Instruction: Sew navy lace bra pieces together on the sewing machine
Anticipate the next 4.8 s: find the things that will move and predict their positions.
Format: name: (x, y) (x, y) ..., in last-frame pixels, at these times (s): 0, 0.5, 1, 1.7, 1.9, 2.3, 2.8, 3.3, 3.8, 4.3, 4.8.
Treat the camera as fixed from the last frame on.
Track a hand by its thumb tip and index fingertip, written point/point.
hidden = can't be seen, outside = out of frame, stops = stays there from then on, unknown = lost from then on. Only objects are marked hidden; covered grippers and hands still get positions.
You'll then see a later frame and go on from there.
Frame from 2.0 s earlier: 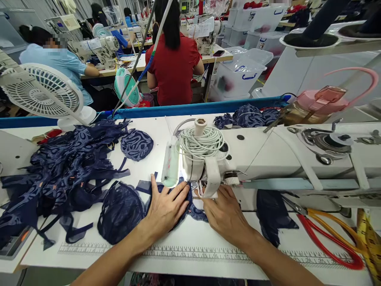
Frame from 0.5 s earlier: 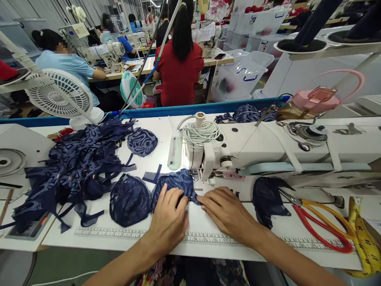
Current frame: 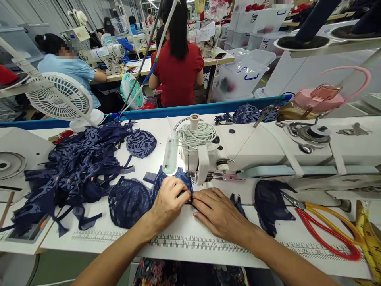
left hand: (186, 194)/(191, 195) (187, 192)/(192, 191) (181, 189)/(190, 188) (184, 184)/(191, 182) (183, 184)/(190, 181) (178, 190)/(189, 187) (182, 191)/(191, 190) (180, 190)/(188, 185) (182, 197)/(188, 195) (179, 194)/(190, 189) (184, 198)/(193, 190)
right hand: (197, 212)/(191, 204) (199, 211)/(192, 200) (197, 210)/(192, 201) (200, 211)/(193, 197) (218, 221)/(213, 204) (223, 218)/(197, 210) (208, 209)/(190, 205) (210, 209)/(190, 203) (209, 211)/(191, 207) (209, 214)/(191, 208) (211, 216)/(191, 208)

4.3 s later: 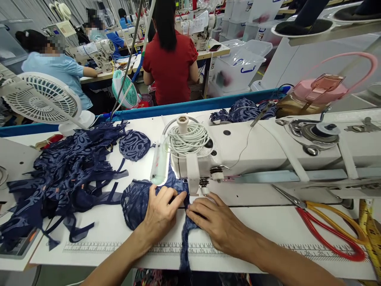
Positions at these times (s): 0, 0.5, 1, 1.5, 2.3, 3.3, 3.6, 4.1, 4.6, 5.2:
navy lace bra with cups and band: (177, 188) (175, 187) (177, 190) (178, 195) (174, 191) (167, 192) (166, 191) (163, 190) stops
left hand: (174, 199)/(186, 193) (179, 203)/(189, 194) (177, 197)/(188, 189) (171, 193)/(182, 184) (184, 201)/(185, 201) (176, 199)/(186, 196) (179, 199)/(189, 192) (181, 190)/(186, 188) (177, 193)/(187, 190) (177, 189)/(185, 187)
right hand: (206, 219)/(187, 214) (208, 222)/(187, 214) (208, 220)/(186, 209) (209, 210)/(185, 197) (208, 214)/(187, 204) (206, 210)/(188, 201) (208, 211)/(189, 203) (204, 208)/(185, 197) (203, 204)/(186, 195) (201, 201)/(185, 190)

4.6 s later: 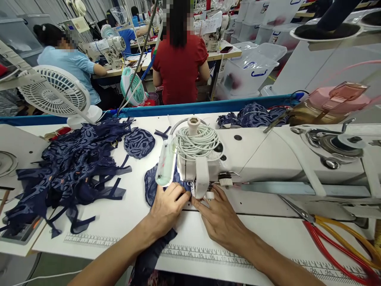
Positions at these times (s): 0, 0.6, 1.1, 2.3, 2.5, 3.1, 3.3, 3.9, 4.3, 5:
navy lace bra with cups and band: (162, 191) (163, 191) (161, 183) (153, 189) stops
left hand: (180, 195)/(189, 192) (180, 190)/(188, 189) (180, 195)/(184, 194) (182, 186)/(186, 189) (180, 183)/(184, 187) (182, 188)/(188, 191) (183, 188)/(188, 193) (182, 185)/(185, 189) (183, 184)/(184, 187) (185, 188)/(186, 189)
right hand: (205, 208)/(188, 197) (204, 205)/(187, 192) (200, 190)/(196, 194) (198, 186)/(199, 195) (200, 190)/(200, 196) (199, 196)/(191, 193) (198, 196)/(192, 194) (197, 197)/(190, 189) stops

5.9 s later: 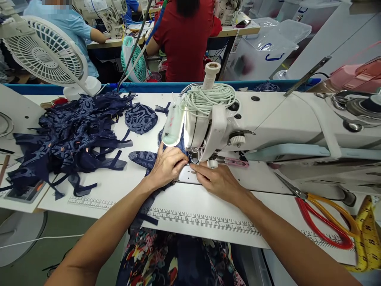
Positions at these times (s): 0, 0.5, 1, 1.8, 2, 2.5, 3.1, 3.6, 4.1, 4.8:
navy lace bra with cups and band: (155, 160) (154, 160) (155, 157) (153, 155) (149, 159) (152, 170) (151, 188) (158, 186) (162, 198) (167, 203)
left hand: (186, 160)/(186, 162) (179, 165)/(189, 164) (179, 163)/(187, 165) (180, 158)/(182, 158) (166, 147)/(166, 152) (149, 171)/(144, 180) (154, 191)/(157, 194) (166, 189)/(168, 195) (166, 194)/(170, 196) (177, 201)/(173, 188)
right hand: (201, 171)/(190, 165) (200, 168)/(192, 163) (201, 168)/(196, 170) (208, 164)/(208, 173) (205, 164)/(204, 171) (169, 182)/(170, 182) (176, 184)/(176, 191) (177, 188)/(174, 186) (179, 186)/(182, 194) (184, 185)/(184, 189)

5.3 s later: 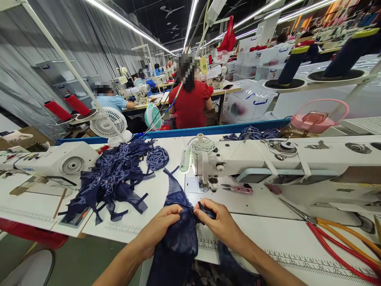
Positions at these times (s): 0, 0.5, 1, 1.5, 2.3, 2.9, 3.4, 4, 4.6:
navy lace bra with cups and band: (182, 222) (183, 219) (181, 222) (185, 222) (186, 224) (187, 222) (191, 220) (153, 198) (170, 184)
left hand: (186, 212)/(185, 221) (183, 209)/(184, 210) (186, 204)/(192, 206) (191, 205)/(193, 208) (193, 207)/(196, 209) (190, 203)/(190, 208) (190, 208)/(187, 211) (142, 179)/(142, 182) (183, 202)/(187, 209)
right hand: (195, 208)/(198, 215) (195, 209)/(195, 213) (196, 209)/(195, 213) (197, 208)/(196, 210) (200, 209)/(195, 212) (196, 214)/(197, 219) (205, 213)/(202, 217) (151, 181)/(150, 181) (187, 194)/(184, 197)

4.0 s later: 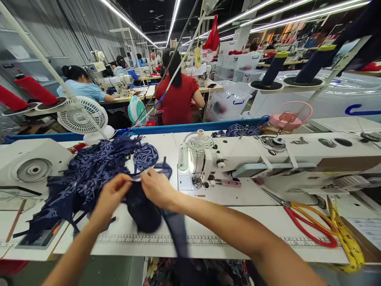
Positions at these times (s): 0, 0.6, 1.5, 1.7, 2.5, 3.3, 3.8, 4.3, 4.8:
navy lace bra with cups and band: (148, 203) (163, 185) (168, 175) (171, 170) stops
left hand: (134, 183)/(133, 185) (178, 202)/(183, 208) (180, 195)/(189, 196) (187, 191)/(194, 194) (185, 193)/(195, 190) stops
right hand: (144, 184)/(142, 183) (183, 193)/(180, 196) (209, 193)/(202, 194) (212, 192)/(209, 196) (204, 188)/(201, 190) (205, 193)/(198, 193) (203, 191)/(196, 187) unknown

